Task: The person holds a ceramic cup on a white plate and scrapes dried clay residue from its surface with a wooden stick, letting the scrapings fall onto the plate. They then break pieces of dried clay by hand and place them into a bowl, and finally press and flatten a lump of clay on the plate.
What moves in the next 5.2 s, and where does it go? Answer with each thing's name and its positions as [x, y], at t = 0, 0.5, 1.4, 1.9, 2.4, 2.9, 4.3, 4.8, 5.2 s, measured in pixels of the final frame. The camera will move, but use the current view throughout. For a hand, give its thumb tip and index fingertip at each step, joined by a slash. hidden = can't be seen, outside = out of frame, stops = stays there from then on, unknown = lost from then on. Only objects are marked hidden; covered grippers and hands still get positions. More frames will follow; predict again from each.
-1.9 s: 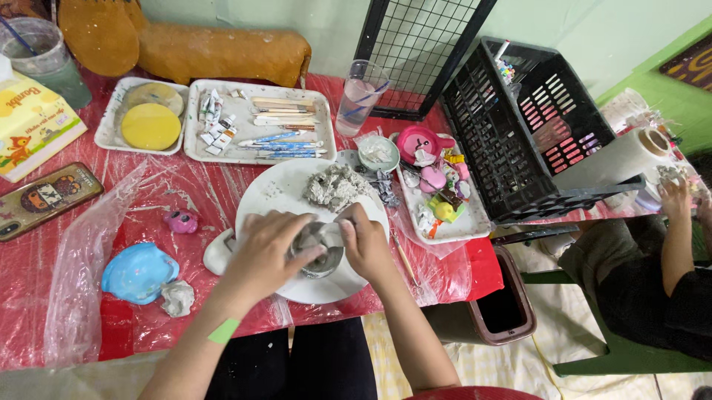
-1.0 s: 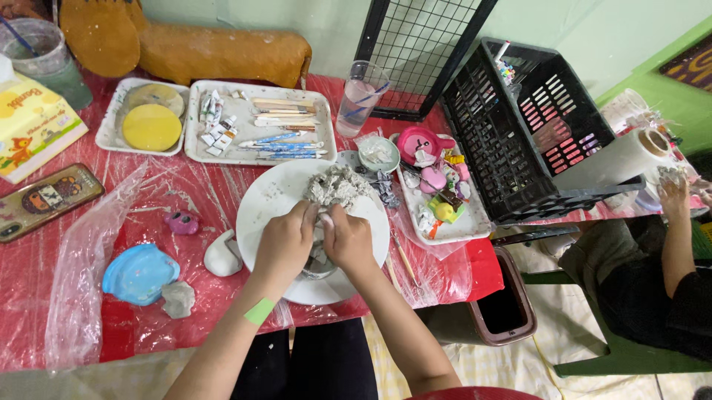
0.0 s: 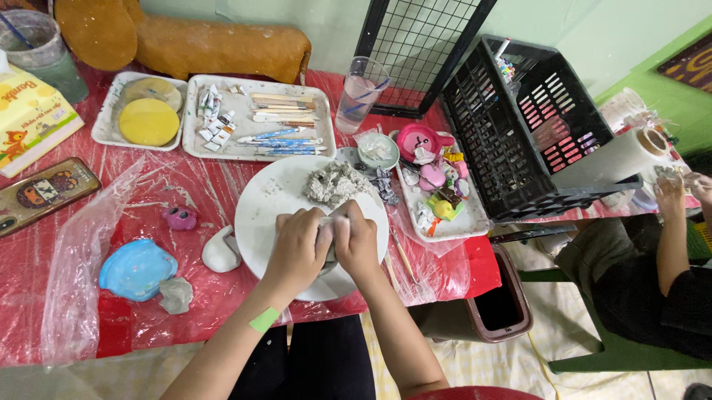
dried clay shard: [327, 224] [320, 230] [339, 219] [344, 214] [342, 215] [348, 216] hidden hidden hidden
left hand: [332, 228]/[325, 219] [310, 225]/[303, 224] [310, 241]/[293, 239] [324, 250]/[322, 236] [330, 228]/[324, 220] [291, 212]/[280, 208] [307, 257]/[306, 245] [320, 271]/[310, 256] [333, 252]/[315, 249]
right hand: [339, 214]/[337, 218] [340, 200]/[318, 219] [345, 198]/[324, 207] [353, 200]/[334, 198] [350, 210]/[326, 185] [350, 217]/[331, 195] [337, 248]/[338, 242] [354, 244]/[351, 239] [349, 241]/[352, 243]

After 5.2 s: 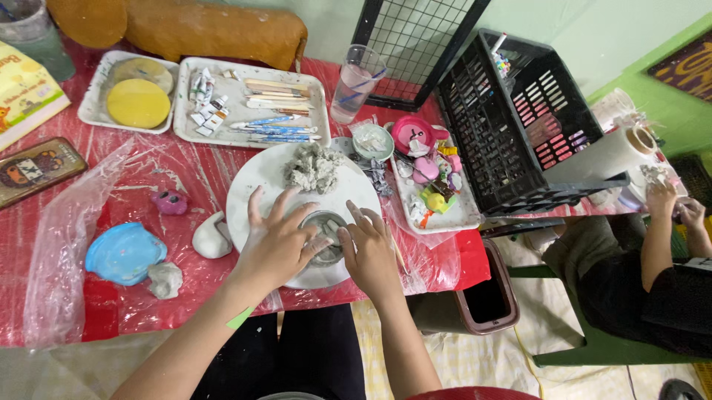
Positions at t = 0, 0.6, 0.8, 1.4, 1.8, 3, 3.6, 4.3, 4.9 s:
white dried clay swan figure: [211, 237] [219, 237] [209, 229] [302, 204] [302, 203] [311, 206] [300, 196] [307, 201] [296, 198]
left hand: [325, 242]/[307, 239] [233, 256]/[216, 210] [223, 249]/[204, 210] [298, 229]/[304, 180] [296, 220]/[298, 184] [299, 224]/[304, 189] [298, 214]/[296, 182] [307, 219]/[310, 187] [295, 213]/[292, 181]
right hand: [341, 231]/[345, 233] [364, 239]/[354, 231] [367, 240]/[357, 232] [299, 215]/[305, 210] [299, 213]/[304, 216] [306, 222]/[304, 211] [304, 233]/[311, 213] [307, 225]/[306, 215] [319, 229]/[313, 221]

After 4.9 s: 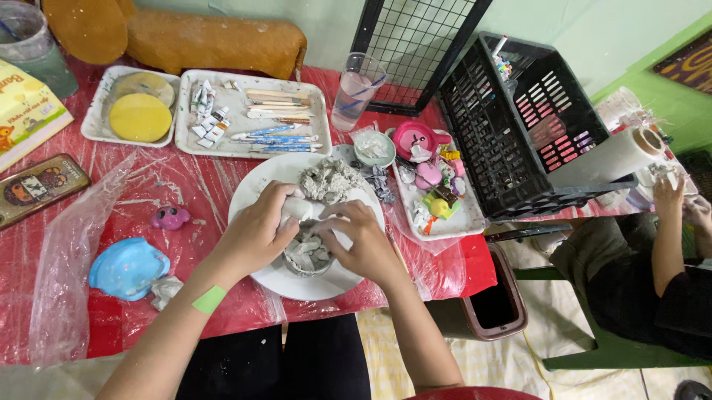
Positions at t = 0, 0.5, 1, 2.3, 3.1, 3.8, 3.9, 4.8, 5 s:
left hand: [298, 222]/[294, 191] [293, 228]/[288, 195] [289, 226]/[285, 198] [302, 228]/[298, 211] [281, 222]/[278, 191] [290, 210]/[292, 192] [289, 209]/[288, 191] [297, 235]/[290, 196] [299, 239]/[291, 200]
right hand: [322, 237]/[316, 230] [316, 269]/[312, 252] [311, 259]/[317, 248] [318, 211]/[324, 208] [300, 227]/[305, 206] [309, 217]/[312, 225] [307, 222]/[308, 211] [306, 231]/[302, 205] [308, 229]/[302, 207]

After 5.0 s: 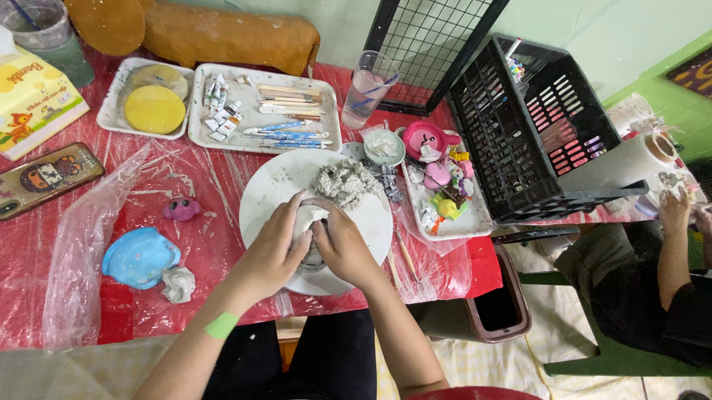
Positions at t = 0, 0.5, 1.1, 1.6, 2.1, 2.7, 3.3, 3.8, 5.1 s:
white dried clay swan figure: [309, 217] [293, 214] [266, 208] [291, 219] [294, 220] [286, 212] [304, 218] [357, 209] [352, 223]
left hand: [307, 235]/[299, 195] [283, 215]/[291, 191] [277, 214]/[282, 192] [282, 213]/[295, 192] [287, 214]/[300, 194] [293, 221]/[292, 192] [307, 218]/[304, 200] [312, 243]/[306, 214] [306, 239]/[306, 229]
right hand: [316, 225]/[311, 203] [325, 224]/[320, 204] [332, 225]/[332, 208] [311, 219]/[311, 205] [304, 226]/[308, 218] [408, 172]/[412, 174] [317, 230]/[319, 205] [362, 211]/[365, 197] [341, 220]/[344, 206]

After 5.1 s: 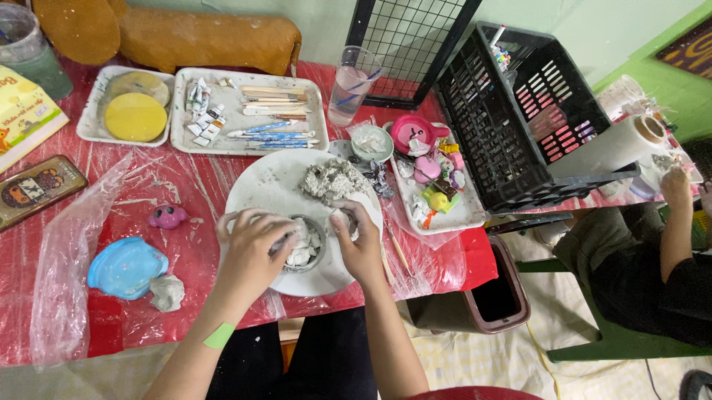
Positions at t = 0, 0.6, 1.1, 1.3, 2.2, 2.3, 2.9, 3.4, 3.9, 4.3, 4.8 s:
small round cup for clay pieces: [299, 244] [299, 244] [299, 244] [299, 244] [299, 244] [299, 244] [284, 237] [275, 189] [281, 186] stops
white dried clay swan figure: [344, 221] [346, 224] [347, 225] [358, 220] [195, 251] [191, 250] stops
small gray clay lump: [167, 292] [167, 292] [167, 292] [167, 292] [182, 287] [179, 281] [166, 274] stops
left hand: [298, 240]/[298, 230] [275, 236]/[282, 227] [326, 277]/[286, 219] [262, 264]/[242, 233] [194, 298]/[179, 273] [189, 286]/[176, 267] [312, 277]/[259, 222] [288, 224]/[234, 169] [305, 221]/[288, 191] [296, 211]/[266, 161] [300, 216]/[255, 155]
right hand: [334, 219]/[335, 205] [361, 218]/[365, 212] [339, 226]/[352, 209] [349, 226]/[365, 208] [195, 261]/[207, 234] [202, 281]/[203, 252] [354, 262]/[361, 251] [393, 251]/[396, 247] [395, 252]/[396, 247] [392, 249]/[397, 244] [398, 238]/[400, 233]

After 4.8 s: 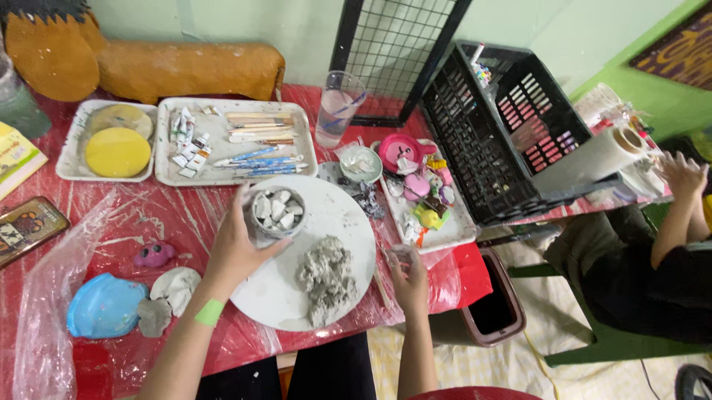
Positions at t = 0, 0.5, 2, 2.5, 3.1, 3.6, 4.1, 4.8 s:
bright yellow round sponge: [118, 152] [118, 152] [362, 82] [340, 107] [337, 125] [347, 100] [355, 91] [356, 115]
left hand: [291, 241]/[243, 182] [202, 269]/[181, 249] [278, 212]/[263, 180] [244, 228]/[253, 213] [248, 233]/[260, 219] [242, 231]/[254, 218] stops
right hand: [391, 255]/[393, 249] [395, 198]/[399, 192] [369, 91]/[378, 78] [335, 97]/[345, 89] [332, 110]/[342, 101] [352, 83]/[356, 82] [378, 76]/[363, 72] [380, 107]/[361, 101]

